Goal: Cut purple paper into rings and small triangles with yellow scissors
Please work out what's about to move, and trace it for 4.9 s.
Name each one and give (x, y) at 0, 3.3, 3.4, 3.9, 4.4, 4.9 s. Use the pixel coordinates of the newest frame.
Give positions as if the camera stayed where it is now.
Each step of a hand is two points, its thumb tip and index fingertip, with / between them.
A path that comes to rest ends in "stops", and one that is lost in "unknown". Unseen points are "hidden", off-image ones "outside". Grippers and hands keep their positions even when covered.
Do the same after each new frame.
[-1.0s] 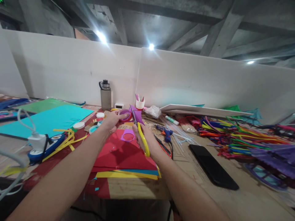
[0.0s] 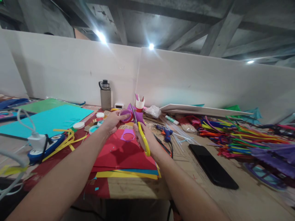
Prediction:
purple paper piece: (137, 115) (132, 112) stops

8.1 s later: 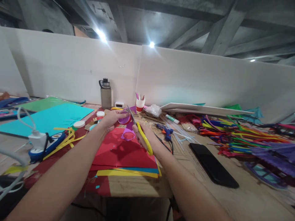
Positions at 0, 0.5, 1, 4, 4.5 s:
round purple lid: (124, 117) (123, 117) (125, 118) (124, 116) (132, 120)
purple paper piece: (131, 118) (130, 123) (131, 132) stops

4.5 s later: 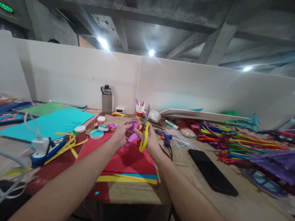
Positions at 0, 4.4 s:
yellow-handled scissors: (146, 128) (142, 139)
round purple lid: (133, 126) (131, 119)
right hand: (134, 131)/(141, 125) (144, 139)/(146, 137)

